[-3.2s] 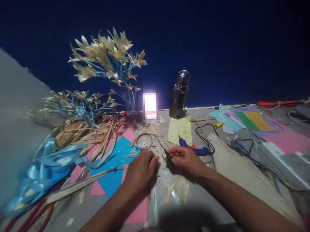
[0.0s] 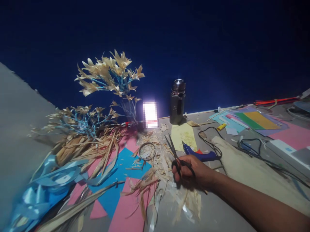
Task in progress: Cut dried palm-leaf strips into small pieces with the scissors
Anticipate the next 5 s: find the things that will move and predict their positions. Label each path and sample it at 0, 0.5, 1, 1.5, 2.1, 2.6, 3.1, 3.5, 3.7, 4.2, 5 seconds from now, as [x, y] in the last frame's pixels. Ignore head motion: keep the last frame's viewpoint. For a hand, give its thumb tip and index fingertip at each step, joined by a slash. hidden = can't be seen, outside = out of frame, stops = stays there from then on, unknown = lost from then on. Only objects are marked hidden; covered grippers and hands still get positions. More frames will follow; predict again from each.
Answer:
black-handled scissors: [176, 159] [175, 160] [179, 152] [178, 155] [183, 152] [188, 156] [173, 160] [169, 178] [170, 177] [173, 181] [163, 175]
dried palm-leaf strip: hidden hidden hidden hidden [158, 158] [173, 179] [160, 174] [165, 171] [165, 171] [169, 169] [171, 175]
right hand: [177, 171]/[174, 173] [177, 171]/[174, 173] [177, 171]/[174, 166] [173, 167]/[173, 163] [174, 164]/[175, 159] [175, 168]/[178, 159] [174, 171]/[178, 170] [174, 195]/[169, 181] [175, 194]/[170, 180] [177, 191]/[174, 183] [175, 179]/[176, 182]

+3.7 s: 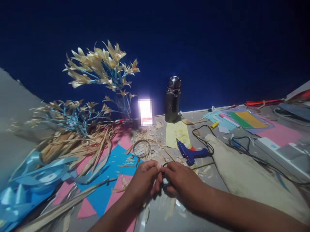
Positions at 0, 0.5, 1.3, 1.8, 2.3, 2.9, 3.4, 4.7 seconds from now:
black-handled scissors: [163, 173] [166, 177] [156, 171] [156, 171] [159, 171] stops
left hand: [163, 167]/[162, 175] [166, 166]/[166, 175] [163, 178]/[163, 191] [160, 175]/[159, 188] [161, 172]/[159, 187] [153, 174]/[156, 183] [148, 170]/[149, 179] [147, 164]/[147, 171]
right hand: [168, 190]/[163, 177] [170, 187]/[167, 180] [168, 176]/[169, 179] [171, 172]/[163, 163] [173, 163]/[167, 160] [170, 169]/[174, 178] [173, 168]/[179, 181] [177, 162]/[180, 173]

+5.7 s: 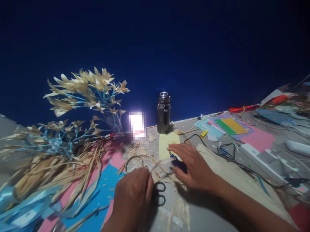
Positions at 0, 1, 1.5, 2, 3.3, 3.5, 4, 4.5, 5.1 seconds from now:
black-handled scissors: [156, 192] [156, 192] [156, 192] [156, 192] [150, 187] [151, 178] [153, 182] [154, 185] [155, 186]
dried palm-leaf strip: [154, 168] [150, 174] [147, 182] [153, 175] [121, 211] [120, 207] [131, 184] [135, 186] [134, 187]
left hand: [148, 174]/[148, 187] [152, 171]/[152, 187] [148, 177]/[145, 196] [148, 178]/[142, 196] [131, 194]/[130, 195] [129, 186]/[131, 198] [133, 185]/[131, 201] [137, 188]/[134, 202] [139, 185]/[136, 198]
right hand: [174, 165]/[166, 152] [150, 168]/[148, 172] [168, 151]/[163, 152] [160, 164]/[156, 166] [164, 191]/[163, 191] [162, 189]/[158, 184] [158, 201]/[163, 195] [157, 204]/[165, 197] [157, 205]/[166, 198]

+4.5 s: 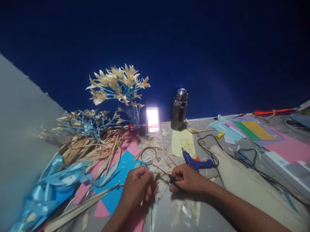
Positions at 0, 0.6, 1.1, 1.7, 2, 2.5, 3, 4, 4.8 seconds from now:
black-handled scissors: [168, 175] [168, 176] [167, 177] [176, 160] [182, 158] [181, 164] [183, 150] [187, 153] [186, 155]
dried palm-leaf strip: [152, 171] [151, 172] [148, 185] [163, 173] [173, 173] [170, 174] [162, 168] [154, 164] [172, 168]
left hand: [153, 173]/[151, 185] [155, 171]/[152, 181] [157, 164]/[156, 166] [157, 169]/[162, 166] [168, 177]/[174, 177] [170, 169]/[165, 174] [163, 164]/[161, 166] [158, 157]/[151, 164] [175, 166]/[169, 168]
right hand: [169, 191]/[177, 187] [169, 192]/[178, 188] [169, 192]/[180, 189] [172, 175]/[171, 172] [173, 176]/[174, 169] [174, 180]/[174, 173] [177, 161]/[178, 163] [181, 174]/[175, 157] [174, 173]/[177, 164]

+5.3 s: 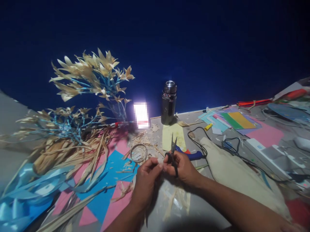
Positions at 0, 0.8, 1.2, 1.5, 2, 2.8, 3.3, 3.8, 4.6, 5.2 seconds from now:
black-handled scissors: [172, 153] [160, 165] [161, 165] [161, 164] [161, 164] [160, 165] [160, 166] stops
dried palm-leaf strip: [161, 162] [151, 157] stops
left hand: [163, 163]/[161, 166] [152, 158]/[148, 161] [154, 158]/[151, 162] [154, 157]/[150, 160] [154, 157]/[152, 162] [152, 157]/[149, 161] [152, 157]/[149, 162] [153, 157]/[149, 163] [151, 158]/[148, 161] [153, 158]/[150, 164]
right hand: [161, 171]/[165, 162] [157, 183]/[164, 183] [158, 178]/[164, 180] [158, 179]/[165, 181] [159, 180]/[164, 182] [157, 185]/[167, 182] [157, 184]/[169, 181] [158, 183]/[167, 183] [158, 184]/[168, 187] [157, 186]/[166, 186]

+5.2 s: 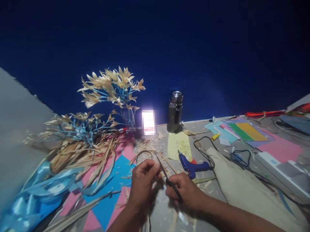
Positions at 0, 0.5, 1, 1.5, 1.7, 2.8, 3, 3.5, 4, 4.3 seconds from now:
black-handled scissors: [166, 176] [166, 177] [166, 177] [176, 164] [179, 161] [167, 178] [166, 178] [166, 180] stops
dried palm-leaf strip: [157, 165] [157, 166] [156, 165] [159, 170] [168, 184] [156, 168] stops
left hand: [159, 164]/[156, 170] [160, 166]/[154, 169] [161, 169]/[155, 171] [162, 176]/[160, 179] [169, 192]/[165, 192] [156, 166]/[152, 168] [155, 165]/[152, 167] [155, 164]/[152, 166] [155, 164]/[151, 166] [155, 165]/[149, 166]
right hand: [162, 194]/[172, 195] [165, 193]/[173, 199] [167, 195]/[175, 204] [170, 181]/[172, 184] [171, 182]/[171, 173] [169, 199]/[175, 202] [169, 199]/[176, 203] [168, 201]/[178, 203] stops

